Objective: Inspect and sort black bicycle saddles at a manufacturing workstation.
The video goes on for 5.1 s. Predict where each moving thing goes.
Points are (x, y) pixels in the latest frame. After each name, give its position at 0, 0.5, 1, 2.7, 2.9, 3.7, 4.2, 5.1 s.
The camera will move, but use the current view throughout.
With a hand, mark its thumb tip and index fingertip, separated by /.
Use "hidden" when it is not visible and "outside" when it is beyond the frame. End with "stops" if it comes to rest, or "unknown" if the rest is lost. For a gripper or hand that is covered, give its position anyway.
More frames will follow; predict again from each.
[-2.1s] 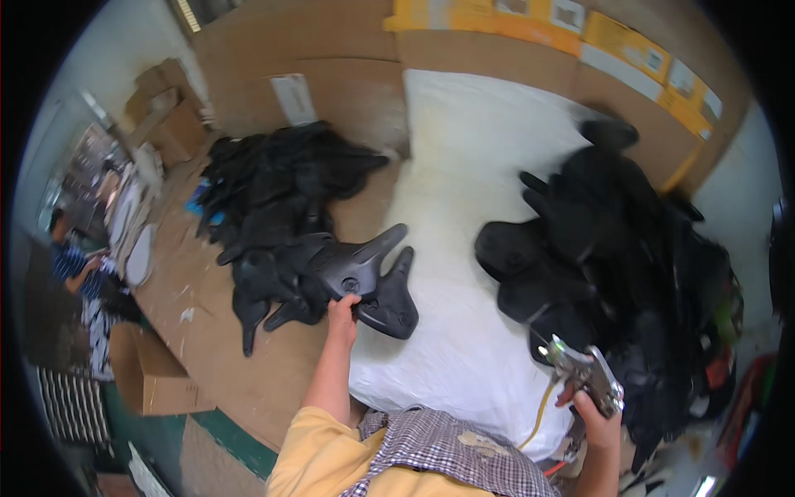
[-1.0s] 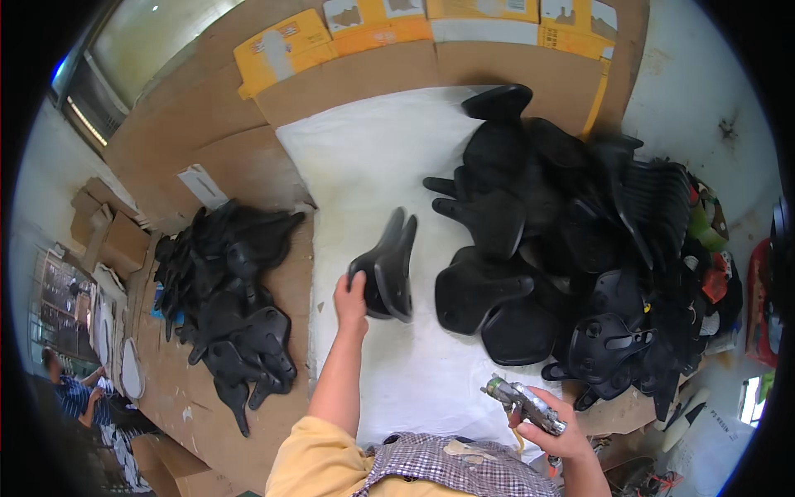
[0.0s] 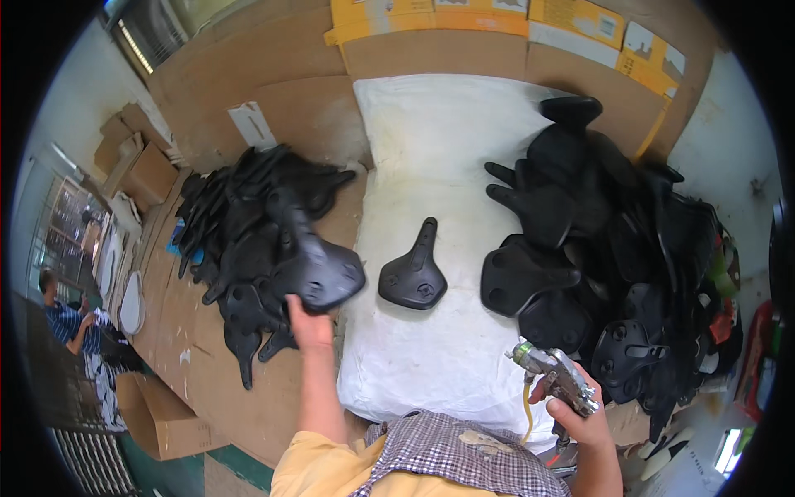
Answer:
metal spray gun: (556, 375) (593, 346) (606, 366) (587, 366) (607, 369) (594, 372) (595, 374) (581, 361)
black saddle shell: (414, 276) (415, 273) (339, 211) hidden hidden hidden hidden hidden
black saddle shell: (539, 211) (539, 211) (539, 211) (539, 211) (538, 200) (342, 185) hidden hidden
black saddle shell: (518, 276) (518, 276) (518, 276) (518, 276) (518, 276) (518, 276) (518, 237) (324, 177)
left hand: (291, 294)/(303, 278) (380, 280)/(381, 277) (326, 258)/(328, 253) (505, 240)/(513, 245) (520, 227)/(527, 230) (335, 241)/(340, 232) (518, 261)/(519, 249) (331, 221)/(338, 213)
right hand: (548, 405)/(553, 359) (582, 367)/(585, 332) (599, 387)/(602, 354) (578, 386)/(582, 356) (595, 390)/(605, 357) (580, 397)/(588, 357) (584, 396)/(591, 362) (570, 381)/(573, 349)

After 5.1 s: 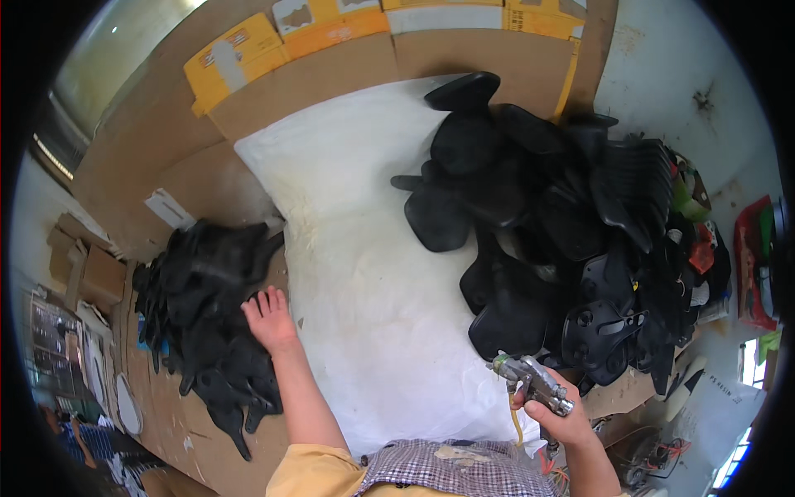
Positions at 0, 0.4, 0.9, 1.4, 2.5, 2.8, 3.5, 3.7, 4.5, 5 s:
metal spray gun: (533, 381) (535, 357) (505, 379) (517, 388) (549, 384) (553, 416) (565, 425) (558, 432) (561, 457) (573, 433)
black saddle shell: (437, 216) (446, 201) (358, 272) (301, 295) hidden hidden hidden hidden hidden hidden
black saddle shell: hidden hidden (398, 224) (398, 224) (367, 302) (228, 283) hidden hidden hidden hidden
black saddle shell: (509, 322) (509, 322) (509, 322) (509, 322) (509, 322) (509, 322) (421, 340) (410, 349) (407, 344) hidden
left hand: (252, 297)/(257, 286) (467, 244)/(454, 221) (332, 288)/(331, 279) (277, 310)/(288, 296) (351, 316)/(354, 319) (299, 307)/(305, 296) (406, 330)/(396, 325) (393, 333)/(376, 326) (382, 359)/(381, 363) (439, 296)/(435, 292)
right hand: (523, 409)/(522, 370) (527, 381)/(528, 349) (499, 404)/(496, 370) (509, 416)/(507, 374) (536, 415)/(542, 367) (541, 443)/(546, 403) (553, 448)/(560, 411) (547, 458)/(553, 419) (551, 480)/(557, 442) (560, 458)/(567, 421)

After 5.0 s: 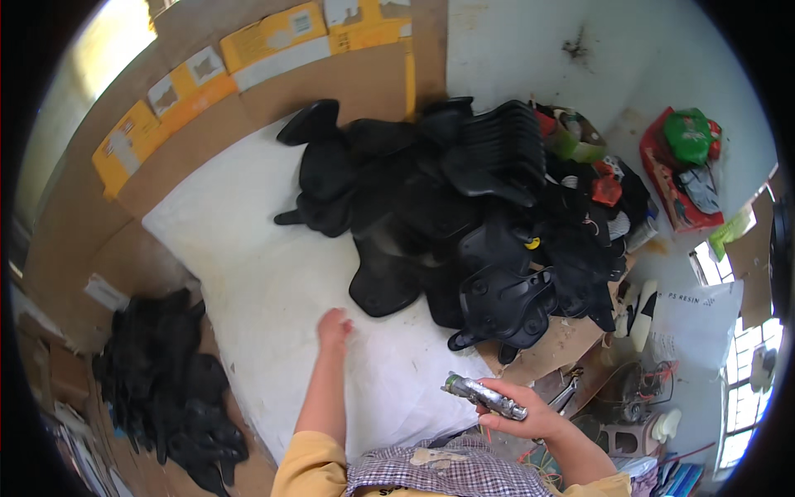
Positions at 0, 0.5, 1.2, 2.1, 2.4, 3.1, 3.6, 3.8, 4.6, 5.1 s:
metal spray gun: (486, 396) (479, 383) (465, 395) (474, 429) (478, 401) (413, 379) stops
black saddle shell: (384, 281) (384, 281) (310, 324) (312, 346) (171, 346) hidden hidden hidden hidden hidden
nested stack of black saddle shells: (496, 152) (496, 152) (496, 152) (496, 152) (496, 152) (496, 152) (504, 149) (503, 150) (349, 249) (327, 323)
left hand: (340, 310)/(338, 308) (304, 323)/(307, 322) (337, 343)/(327, 334) (305, 372)/(306, 375) (196, 377)/(198, 366) (315, 222)/(298, 220) (476, 104)/(464, 118) (480, 113)/(464, 126) (279, 283)/(286, 280) (340, 340)/(299, 343)
right hand: (482, 424)/(477, 386) (473, 409)/(469, 370) (458, 426)/(454, 386) (457, 466)/(452, 431) (465, 438)/(466, 397) (533, 236)/(540, 227) (520, 207)/(535, 179) (518, 199)/(533, 172) (430, 249)/(401, 186) (383, 319)/(361, 277)

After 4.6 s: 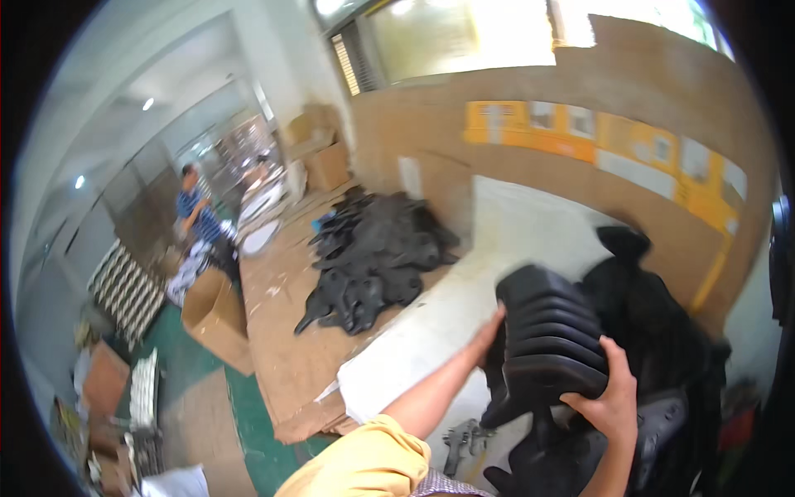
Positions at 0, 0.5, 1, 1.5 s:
nested stack of black saddle shells: (547, 342) (486, 358) (493, 410) (493, 410)
left hand: (499, 307)/(507, 313) (477, 374)/(463, 346) (452, 389)/(440, 360) (458, 351)/(454, 321)
right hand: (568, 398)/(604, 343) (504, 397)/(532, 365) unknown

